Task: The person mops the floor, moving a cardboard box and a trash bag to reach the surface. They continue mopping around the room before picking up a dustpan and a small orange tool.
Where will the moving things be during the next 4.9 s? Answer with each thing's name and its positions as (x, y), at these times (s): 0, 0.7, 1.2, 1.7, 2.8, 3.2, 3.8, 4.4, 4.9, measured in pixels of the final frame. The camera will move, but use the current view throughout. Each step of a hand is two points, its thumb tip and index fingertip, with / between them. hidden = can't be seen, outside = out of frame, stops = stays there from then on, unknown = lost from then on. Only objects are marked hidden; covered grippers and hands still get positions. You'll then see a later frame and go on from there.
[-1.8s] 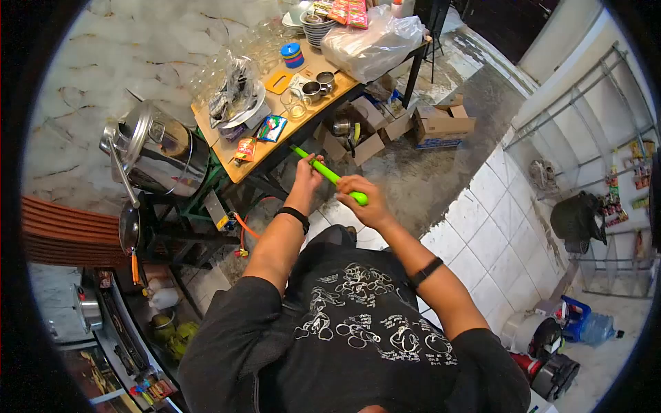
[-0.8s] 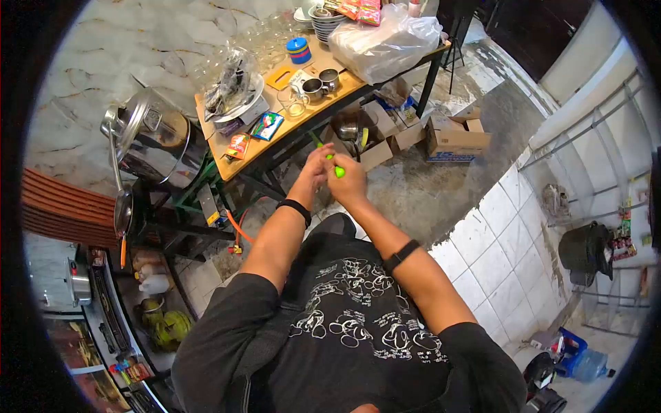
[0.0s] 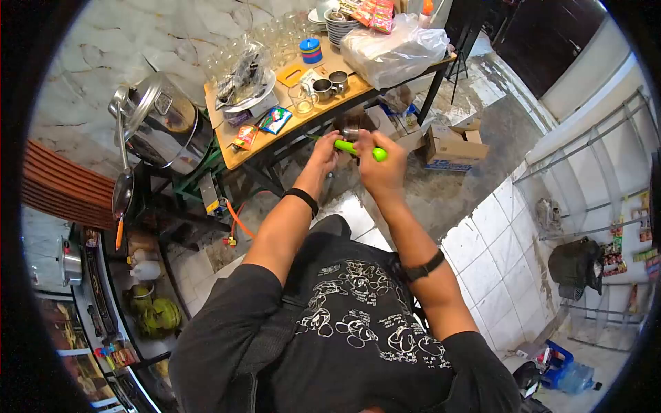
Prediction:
green-handled broom: (344, 147) (391, 226) (363, 221) (356, 228) (373, 217) (389, 218) (336, 205) (400, 206) (356, 225)
left hand: (338, 133)/(342, 131) (379, 209)/(378, 209) (372, 228)/(367, 225) (373, 241)/(369, 237) (370, 210)/(370, 202) (385, 212)/(381, 201) (351, 216)/(346, 209) (398, 202)/(399, 192) (354, 217)/(354, 213)
right hand: (361, 134)/(363, 148) (464, 292)/(460, 279) (424, 289)/(421, 277) (411, 294)/(408, 286) (423, 272)/(419, 258) (458, 278)/(450, 263) (381, 256)/(373, 240) (485, 240)/(477, 232) (391, 261)/(390, 251)

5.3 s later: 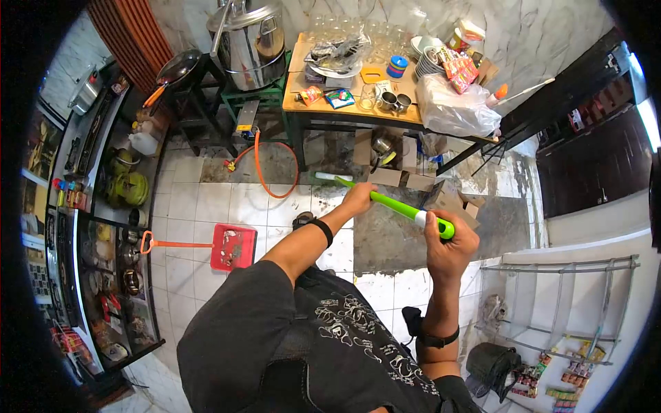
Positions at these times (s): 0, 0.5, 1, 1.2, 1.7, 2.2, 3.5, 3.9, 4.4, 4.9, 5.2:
green-handled broom: (380, 198) (381, 213) (371, 196) (362, 208) (357, 205) (382, 209) (387, 214) (384, 221) (380, 241) (388, 276) (366, 297)
left hand: (373, 197)/(376, 192) (382, 214)/(377, 212) (374, 192)/(368, 192) (362, 205)/(355, 205) (358, 197)/(351, 198) (383, 207)/(379, 206) (390, 208)/(383, 211) (376, 220)/(378, 218) (372, 230)/(376, 225) (384, 262)/(388, 256) (367, 285)/(373, 279)
right hand: (426, 215)/(430, 214) (417, 222)/(421, 225) (408, 210)/(407, 220) (392, 216)/(393, 228) (380, 222)/(379, 229) (448, 221)/(444, 235) (448, 238)/(443, 249) (424, 236)/(419, 244) (402, 267)/(397, 275) (416, 318)/(409, 322) (383, 328)/(378, 331)

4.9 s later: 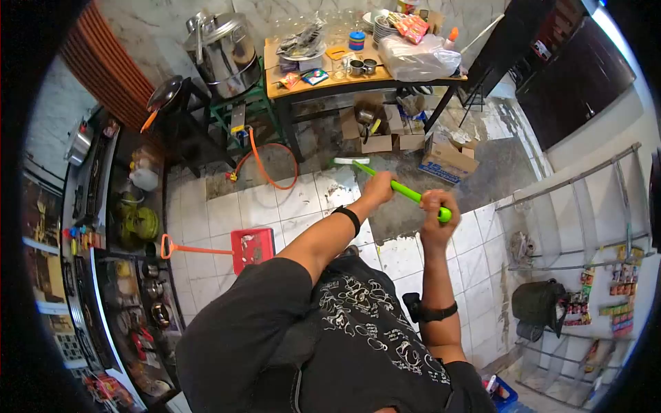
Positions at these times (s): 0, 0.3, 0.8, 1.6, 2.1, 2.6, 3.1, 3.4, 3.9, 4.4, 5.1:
green-handled broom: (398, 187) (385, 219) (369, 220) (326, 245) (338, 265) (295, 240) (309, 251) (344, 258) (392, 232) (436, 258) (440, 257)
left hand: (393, 190)/(395, 184) (385, 220)/(388, 213) (369, 213)/(370, 209) (327, 234)/(326, 230) (347, 257)/(346, 255) (302, 228)/(296, 229) (321, 246)/(314, 239) (355, 252)/(352, 248) (392, 231)/(392, 225) (435, 252)/(433, 250) (440, 259)/(436, 253)
right hand: (432, 194)/(428, 203) (407, 227)/(404, 235) (392, 245)/(390, 251) (359, 265)/(360, 276) (372, 262)/(375, 278) (323, 261)/(322, 265) (322, 268)/(326, 276) (388, 267)/(381, 280) (402, 255)/(405, 261) (510, 273)/(491, 286) (503, 246)/(487, 263)

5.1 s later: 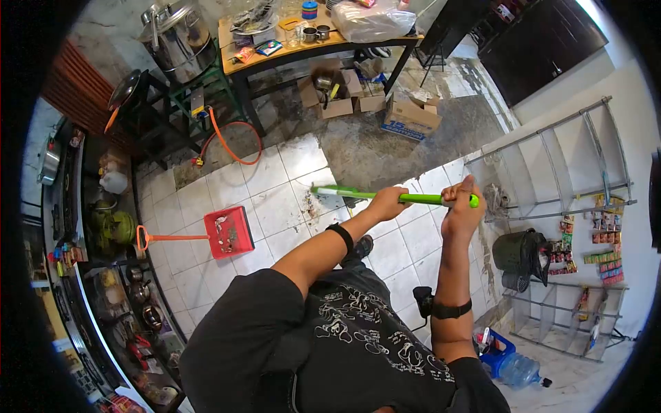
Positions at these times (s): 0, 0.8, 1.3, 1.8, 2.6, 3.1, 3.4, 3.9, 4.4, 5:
green-handled broom: (407, 198) (388, 156) (428, 104) (437, 86) (367, 98) (364, 84) (382, 76) (434, 65) (436, 72) (411, 73)
open cardboard box of cookware: (327, 90) (327, 90) (327, 90) (327, 90) (325, 95) (292, 112) (295, 108) stops
left hand: (410, 205)/(405, 199) (381, 167)/(378, 161) (415, 123)/(413, 116) (346, 108)/(346, 109) (318, 113)/(311, 112) (279, 135)/(273, 134) (280, 128)/(276, 125) (424, 93)/(425, 87) (417, 86)/(418, 81) (399, 86)/(399, 82)
right hand: (468, 175)/(455, 194) (445, 130)/(439, 147) (450, 80)/(449, 82) (457, 72)/(457, 73) (400, 73)/(399, 80) (395, 60)/(394, 68) (406, 60)/(405, 67) (473, 30)/(473, 36) (472, 67)/(474, 74) (436, 65)/(437, 70)

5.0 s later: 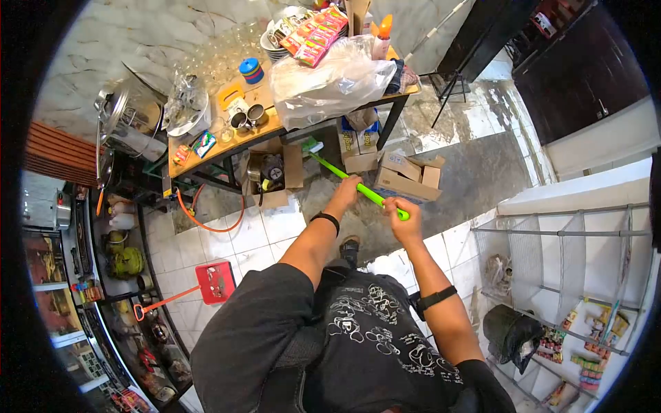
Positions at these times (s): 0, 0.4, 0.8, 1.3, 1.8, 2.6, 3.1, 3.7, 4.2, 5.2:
green-handled broom: (364, 189) (393, 178) (365, 174) (396, 212) (387, 292) (419, 330) (367, 376) (328, 395) (363, 361) (491, 261)
left hand: (358, 192)/(359, 185) (390, 178)/(386, 178) (367, 171)/(360, 169) (397, 208)/(399, 203) (385, 268)/(384, 264) (418, 303)/(418, 297) (380, 336)/(380, 332) (348, 358)/(349, 355) (374, 327)/(372, 319) (411, 189)/(410, 187)
right hand: (387, 203)/(388, 209) (475, 167)/(460, 190) (394, 185)/(393, 192) (504, 194)/(489, 212) (433, 317)/(429, 321) (446, 367)/(446, 367) outside outside outside (547, 295)/(534, 297)

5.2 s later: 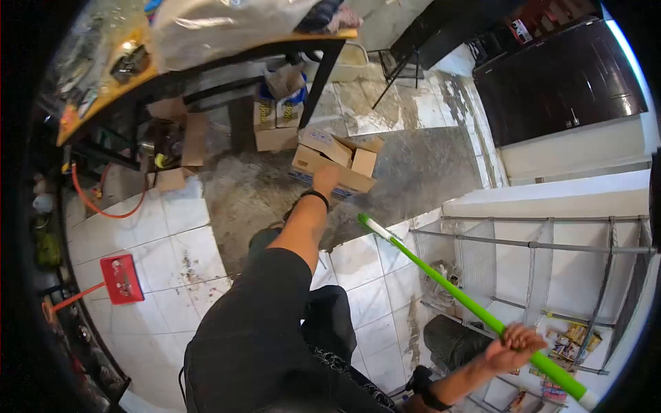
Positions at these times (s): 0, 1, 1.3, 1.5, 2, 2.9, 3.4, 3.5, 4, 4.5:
green-handled broom: (454, 290) (359, 195) (357, 187) (371, 181) (526, 99) (475, 131) (499, 102) (474, 109) (544, 127) (513, 173)
cardboard box with blue print: (335, 163) (228, 187) (226, 137) (232, 122) stops
left hand: (333, 173)/(333, 170) (243, 200)/(242, 195) (243, 147)/(241, 146) (250, 131)/(237, 121) (449, 180)/(453, 146) (434, 141)/(432, 142) (463, 100)/(456, 102) (437, 103)/(435, 108) (508, 129)/(500, 132) (485, 174)/(476, 173)
right hand: (544, 344)/(523, 348) (510, 165)/(488, 191) (507, 168)/(482, 194) (493, 163)/(470, 187) (582, 98)/(577, 119) (555, 125)/(552, 139) (558, 119)/(555, 126) (530, 124)/(530, 129) (618, 137)/(610, 150) (584, 159)/(576, 171)

